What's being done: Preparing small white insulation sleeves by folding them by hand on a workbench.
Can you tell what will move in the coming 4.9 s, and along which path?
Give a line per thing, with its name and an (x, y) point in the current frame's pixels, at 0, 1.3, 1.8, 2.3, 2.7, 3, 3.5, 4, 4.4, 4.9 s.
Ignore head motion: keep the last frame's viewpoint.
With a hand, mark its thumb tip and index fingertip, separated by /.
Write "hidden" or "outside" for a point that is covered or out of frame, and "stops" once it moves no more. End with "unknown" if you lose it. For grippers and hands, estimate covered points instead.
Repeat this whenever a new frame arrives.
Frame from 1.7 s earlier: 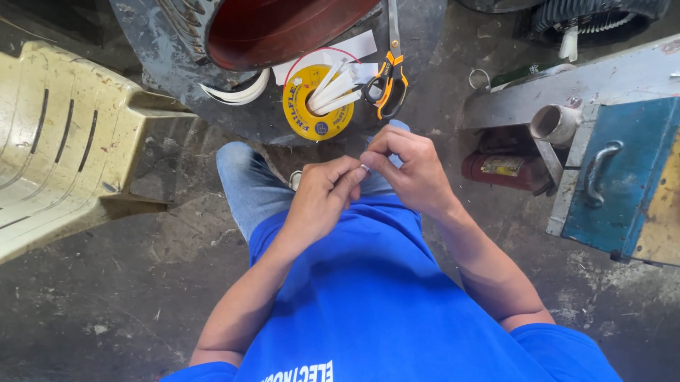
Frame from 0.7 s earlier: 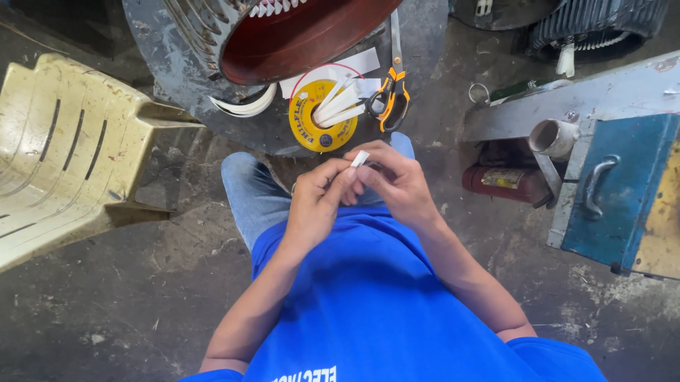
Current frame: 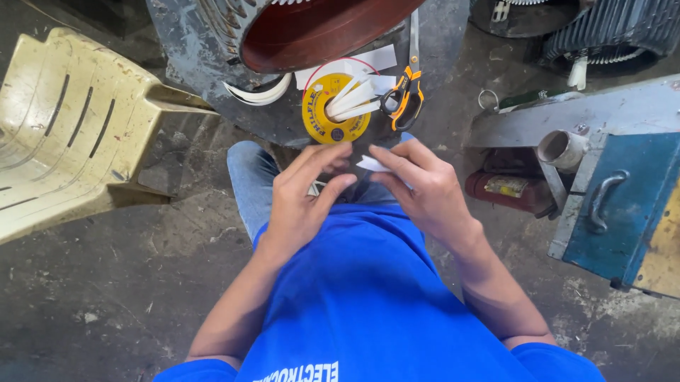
white insulation paper sleeve: (373, 164) (363, 175) (360, 177) (364, 174) (367, 182) (369, 179) (373, 181) stops
left hand: (355, 173)/(352, 146) (357, 178)/(365, 174) (355, 182)/(360, 169) (342, 177)/(350, 171) (360, 184)/(367, 176) (353, 181)/(361, 171) (366, 184)/(371, 175) (370, 175)/(375, 164) (370, 178)/(373, 174) (370, 180)/(375, 172)
right hand: (371, 173)/(372, 151) (369, 171)/(369, 174) (366, 173)/(362, 170) (376, 173)/(376, 162) (373, 177)/(370, 178) (373, 178)/(373, 171) stops

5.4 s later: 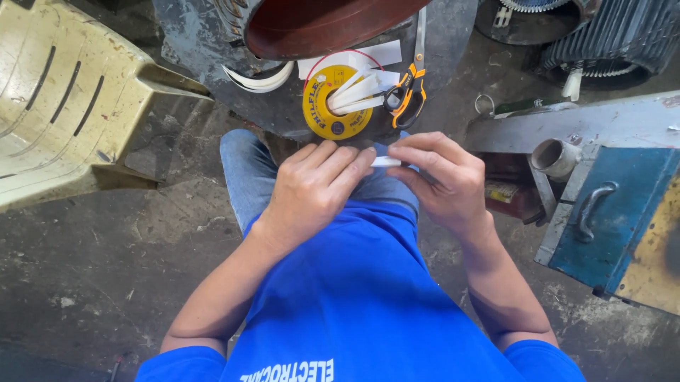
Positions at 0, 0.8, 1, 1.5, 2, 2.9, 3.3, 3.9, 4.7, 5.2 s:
white insulation paper sleeve: (382, 161) (346, 166) (373, 155) (351, 96) (350, 97) hidden hidden hidden hidden hidden
white insulation paper sleeve: hidden hidden hidden hidden (283, 75) (351, 166) (354, 170) (362, 175) (359, 156) (359, 161)
left hand: (371, 165)/(375, 156) (378, 169)/(380, 167) (367, 172)/(358, 141) (273, 91)/(263, 72) (280, 80)/(272, 81) (354, 166)/(355, 175) (363, 181)/(365, 177) (353, 172)/(357, 170) (350, 151)/(354, 153) (354, 160)/(360, 160)
right hand: (385, 165)/(387, 149) (380, 170)/(381, 160) (397, 157)/(396, 148) (374, 99)/(370, 81) (398, 142)/(402, 116) (352, 177)/(354, 157) (357, 175)/(356, 165) (353, 179)/(352, 165) (365, 163)/(365, 160) (362, 162)/(362, 160)

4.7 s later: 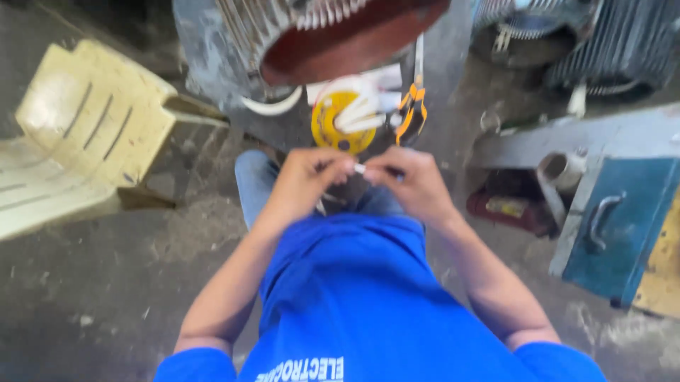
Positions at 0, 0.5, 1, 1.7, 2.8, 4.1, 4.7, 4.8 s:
white insulation paper sleeve: (359, 168) (359, 172) (358, 174) (361, 179) (363, 186) (372, 192) (366, 188) (368, 183)
left hand: (351, 163)/(355, 165) (355, 172)/(361, 171) (350, 165)/(360, 180) (353, 177)/(355, 178) (359, 184)/(366, 194) (362, 197)/(371, 198) (358, 189)/(362, 200) (361, 182)/(365, 194)
right hand: (365, 174)/(366, 171) (362, 173)/(362, 171) (364, 177)/(364, 177) (371, 182)/(366, 179) (368, 184)/(368, 184) (377, 193)/(373, 188) (366, 186)/(366, 185) (371, 184)/(371, 184)

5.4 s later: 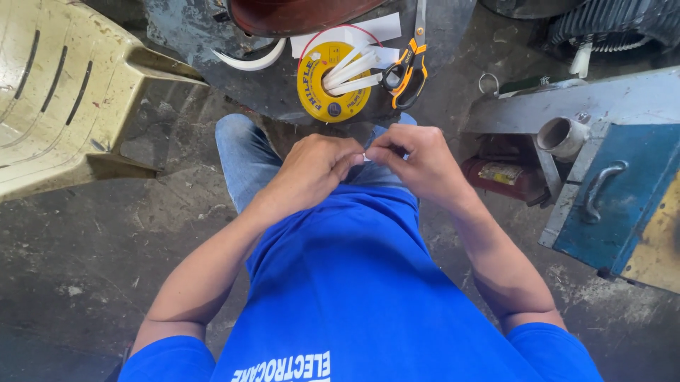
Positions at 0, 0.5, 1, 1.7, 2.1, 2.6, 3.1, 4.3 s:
white insulation paper sleeve: (365, 157) (369, 153) (371, 155) (376, 151) (386, 148) (370, 154) (365, 152) (365, 152)
left hand: (358, 153)/(356, 171) (364, 157)/(370, 169) (378, 160)/(385, 158) (373, 152)/(384, 156) (373, 147)/(379, 141) (367, 158)/(374, 145) (362, 157)/(367, 146) (361, 151)/(367, 151)
right hand: (366, 150)/(370, 152) (372, 147)/(380, 154) (383, 138)/(384, 146) (377, 138)/(380, 148) (387, 137)/(379, 131) (380, 157)/(375, 145) (372, 155)/(370, 150) (371, 150)/(366, 150)

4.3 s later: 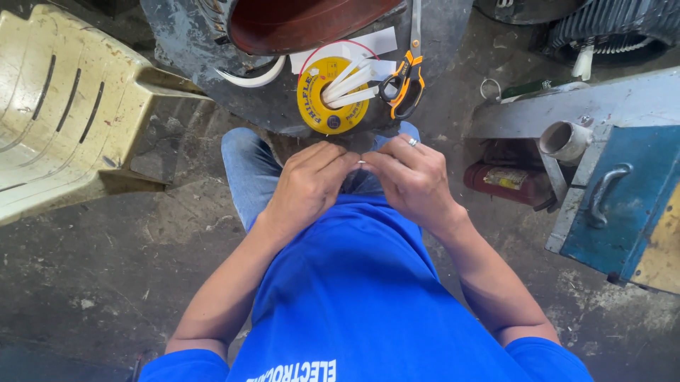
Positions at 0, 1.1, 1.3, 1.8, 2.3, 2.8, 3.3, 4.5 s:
white insulation paper sleeve: (361, 162) (368, 164) (367, 166) (370, 160) (373, 162) (375, 163) (375, 159) (350, 146)
left hand: (358, 161)/(363, 161) (360, 167)/(361, 160) (357, 166)/(361, 163) (366, 164)/(365, 151) (353, 162)/(358, 156) (367, 165)/(368, 159) (364, 165)/(364, 155) (351, 158)/(347, 138)
right hand: (367, 160)/(363, 160) (370, 168)/(372, 159) (368, 163)/(371, 162) (378, 164)/(379, 155) (369, 166)/(372, 150) (379, 165)/(377, 156) (379, 161)/(378, 149) (368, 146)/(368, 139)

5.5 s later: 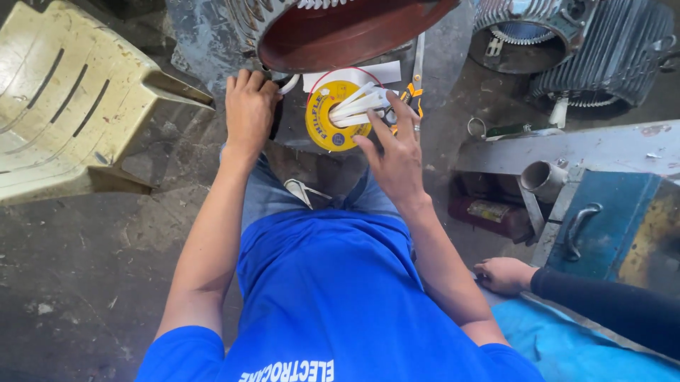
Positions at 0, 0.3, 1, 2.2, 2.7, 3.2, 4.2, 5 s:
white insulation paper sleeve: hidden hidden (289, 86) (410, 203) (356, 153) (346, 132) (352, 146) (345, 158)
left hand: (279, 96)/(268, 94) (284, 94)/(276, 95) (281, 93)/(272, 98) (408, 203)/(408, 197) (355, 161)/(359, 147) (342, 137)/(346, 126) (343, 140)/(353, 142) (345, 153)/(347, 161)
right hand: (356, 136)/(369, 112) (354, 132)/(373, 101) (374, 146)/(398, 110) (412, 210)/(414, 200) (362, 155)/(360, 150) (348, 133)/(348, 124) (351, 150)/(351, 143) (347, 155)/(346, 160)

